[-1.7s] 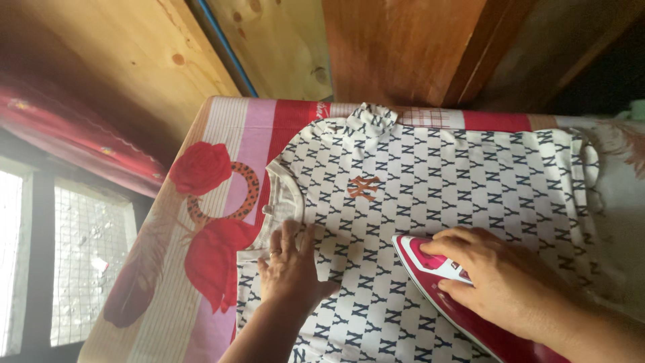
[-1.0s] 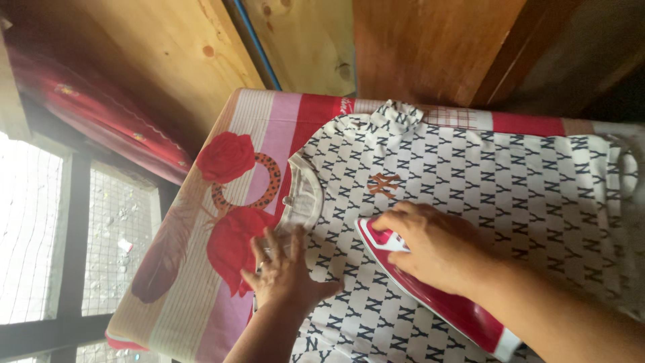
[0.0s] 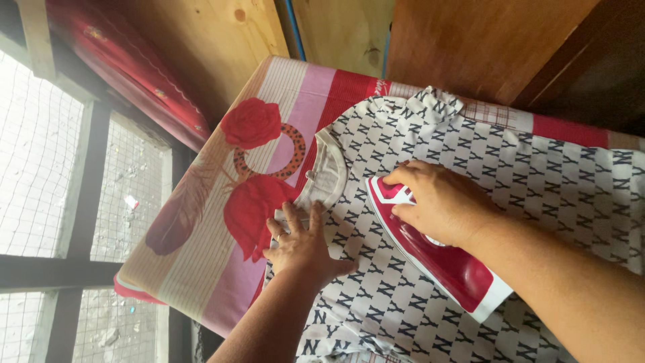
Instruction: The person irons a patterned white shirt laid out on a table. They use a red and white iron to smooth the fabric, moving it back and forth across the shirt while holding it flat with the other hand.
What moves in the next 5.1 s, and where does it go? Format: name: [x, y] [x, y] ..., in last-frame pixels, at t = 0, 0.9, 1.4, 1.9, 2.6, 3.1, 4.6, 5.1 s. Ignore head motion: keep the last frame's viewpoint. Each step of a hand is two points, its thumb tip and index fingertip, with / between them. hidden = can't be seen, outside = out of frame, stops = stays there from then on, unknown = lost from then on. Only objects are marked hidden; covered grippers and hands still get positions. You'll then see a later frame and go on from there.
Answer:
red and white iron: [441, 245] [435, 278] [461, 310] [425, 293] [573, 302] [551, 266] [518, 282] [491, 264]
left hand: [354, 275]/[317, 201] [300, 226]/[278, 219] [295, 226]/[282, 214] [305, 225]/[275, 192] [419, 272]/[407, 205] [416, 275]/[406, 207] [397, 248]/[379, 199] [334, 229]/[318, 191]
right hand: [396, 210]/[390, 181] [389, 258]/[369, 229] [410, 297]/[390, 268] [382, 266]/[363, 235] [535, 244]/[544, 220] [516, 214]/[524, 187] [463, 244]/[461, 214] [443, 230]/[445, 201]

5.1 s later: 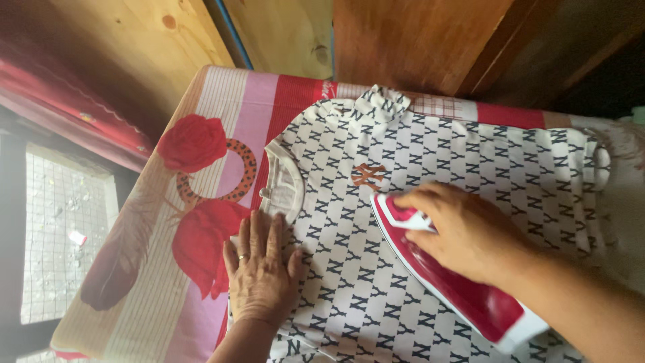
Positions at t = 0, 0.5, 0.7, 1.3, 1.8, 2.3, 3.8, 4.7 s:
red and white iron: [459, 267] [403, 213] [412, 235] [406, 199] [486, 269] [497, 219] [545, 239] [470, 282]
left hand: [298, 251]/[274, 212] [298, 251]/[274, 211] [297, 252]/[274, 211] [297, 251]/[274, 211] [300, 252]/[275, 212] [362, 283]/[342, 216] [371, 304]/[348, 218] [371, 295]/[335, 225]
right hand: [409, 239]/[407, 206] [360, 180]/[359, 155] [367, 198]/[365, 171] [364, 160]/[365, 136] [443, 217]/[449, 189] [459, 169]/[468, 143] [518, 186]/[531, 162] [424, 244]/[413, 212]

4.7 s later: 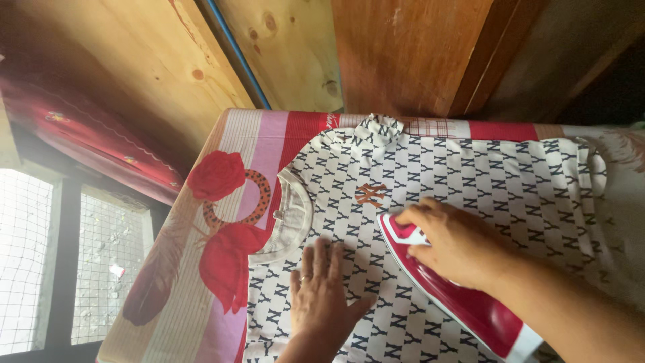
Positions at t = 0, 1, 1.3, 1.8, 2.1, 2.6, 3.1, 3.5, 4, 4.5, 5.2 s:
red and white iron: [460, 283] [449, 305] [476, 317] [434, 296] [499, 313] [509, 273] [512, 305] [527, 254] [554, 325] [562, 265] [555, 238]
left hand: [371, 302]/[336, 238] [316, 268]/[270, 225] [322, 267]/[266, 219] [317, 269]/[264, 216] [315, 267]/[265, 214] [334, 215]/[311, 170] [370, 258]/[362, 182] [370, 257]/[361, 182] [370, 256]/[364, 179] [388, 235]/[362, 182] [374, 224]/[359, 182]
right hand: [414, 251]/[403, 221] [408, 292]/[391, 259] [456, 309]/[439, 277] [387, 263]/[388, 233] [477, 274]/[484, 252] [485, 214]/[508, 193] [495, 245]/[522, 233] [517, 194]/[541, 179] [547, 263]/[580, 247] [546, 210]/[566, 196] [537, 183]/[556, 167]

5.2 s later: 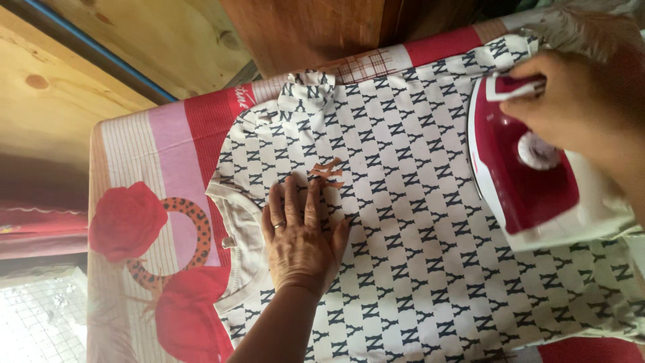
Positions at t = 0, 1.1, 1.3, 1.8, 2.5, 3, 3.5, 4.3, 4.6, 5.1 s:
red and white iron: [537, 163] [456, 186] [462, 197] [455, 262] [459, 302] [411, 270] [430, 287] [482, 292] [436, 288] [524, 278]
left hand: [346, 221]/[311, 178] [334, 228]/[303, 186] [289, 235]/[232, 195] [286, 253]/[261, 212] [291, 263]/[258, 214] [255, 253]/[212, 248] [256, 255]/[236, 255] [257, 248]/[234, 254] [257, 252]/[235, 253] [251, 238]/[234, 255]
right hand: [505, 108]/[520, 80] [408, 138]/[415, 107] [418, 157]/[420, 122] [403, 222]/[401, 186] [422, 297]/[400, 261] [353, 240]/[337, 207] [377, 270]/[364, 223] [453, 312]/[409, 273] [381, 291]/[347, 252] [484, 244]/[466, 206]

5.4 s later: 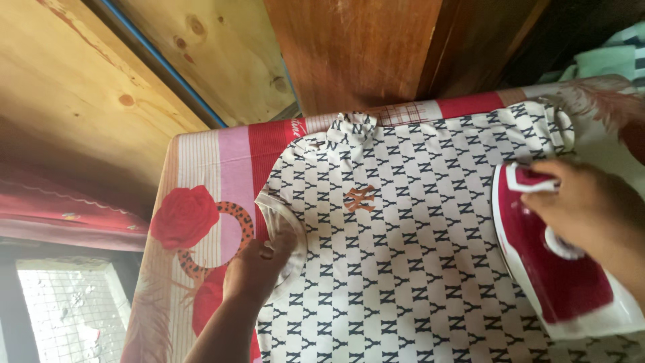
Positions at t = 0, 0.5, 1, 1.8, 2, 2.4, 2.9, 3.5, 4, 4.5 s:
red and white iron: [560, 252] [561, 245] [548, 204] [525, 256] [511, 227] [469, 282] [369, 220] [481, 297] [589, 262] [551, 207]
left hand: [290, 240]/[271, 258] [296, 252]/[261, 224] [337, 277]/[310, 217] [340, 274]/[312, 222] [339, 276]/[311, 222] [283, 292]/[237, 266] [280, 296]/[237, 270] [281, 294]/[242, 268] [403, 262]/[390, 205] [346, 241]/[321, 204]
right hand: [534, 205]/[541, 185] [526, 209]/[543, 176] [515, 160]/[537, 134] [490, 218]/[500, 189] [472, 189]/[482, 158] [424, 260]/[424, 222] [326, 199]/[326, 167] [441, 268]/[446, 233] [565, 212]/[589, 198] [517, 174]/[522, 141]

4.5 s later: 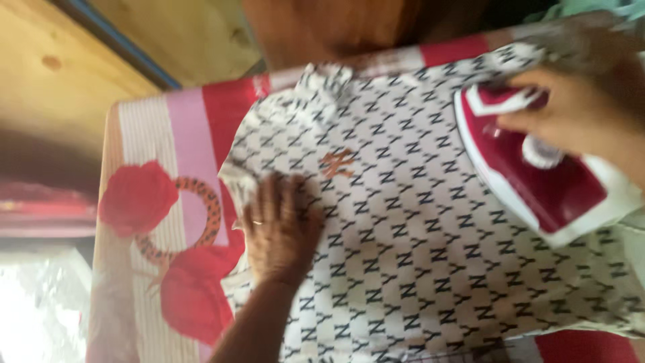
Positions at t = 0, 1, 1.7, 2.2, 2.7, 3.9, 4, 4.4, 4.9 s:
red and white iron: [539, 161] [502, 140] [449, 201] [384, 162] [401, 215] [428, 271] [413, 261] [364, 245] [440, 304]
left hand: [323, 214]/[293, 175] [288, 211]/[257, 178] [285, 212]/[255, 178] [283, 213]/[253, 179] [261, 216]/[220, 185] [258, 247]/[251, 252] [259, 253]/[254, 248] [262, 248]/[248, 254] [244, 265]/[231, 255]
right hand: [505, 127]/[511, 90] [469, 103]/[481, 72] [408, 187]/[408, 152] [333, 149]/[329, 109] [359, 211]/[354, 169] [388, 266]/[374, 217] [366, 253]/[355, 204] [318, 235]/[308, 189] [418, 324]/[388, 280]

